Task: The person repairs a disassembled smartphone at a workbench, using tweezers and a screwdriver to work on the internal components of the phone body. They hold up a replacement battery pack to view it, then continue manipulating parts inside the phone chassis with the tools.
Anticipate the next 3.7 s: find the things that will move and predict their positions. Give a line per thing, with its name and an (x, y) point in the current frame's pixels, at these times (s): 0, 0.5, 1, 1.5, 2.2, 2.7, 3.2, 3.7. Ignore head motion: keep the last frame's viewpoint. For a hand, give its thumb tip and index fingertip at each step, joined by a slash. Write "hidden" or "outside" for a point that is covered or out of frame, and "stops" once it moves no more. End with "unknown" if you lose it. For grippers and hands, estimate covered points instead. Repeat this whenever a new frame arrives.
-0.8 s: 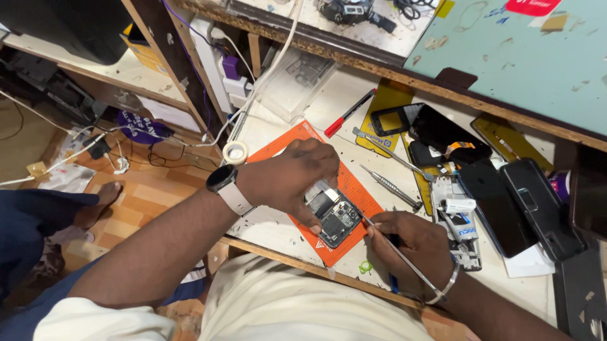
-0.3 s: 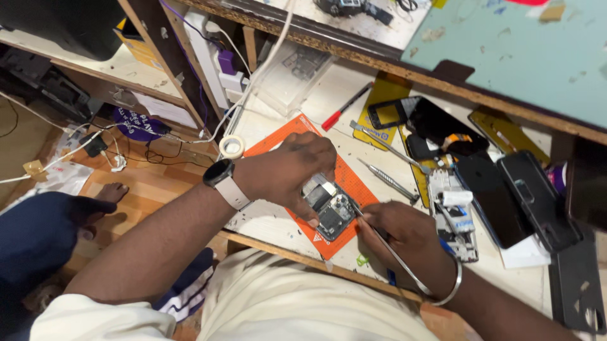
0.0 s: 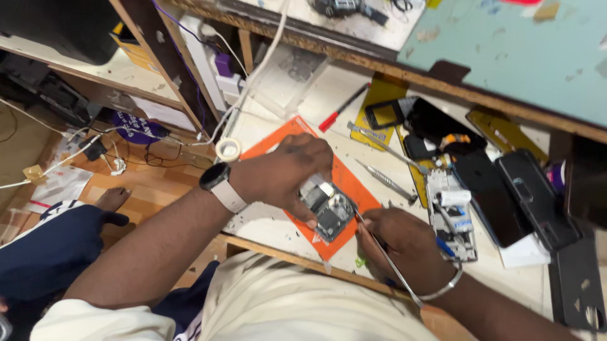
right hand: (360, 232)/(367, 228) (362, 229)/(365, 227) (359, 230)/(366, 226) (363, 232)/(367, 230) (358, 230)/(366, 227) (355, 227)/(363, 225) (358, 229)/(363, 229) (355, 220)/(360, 216)

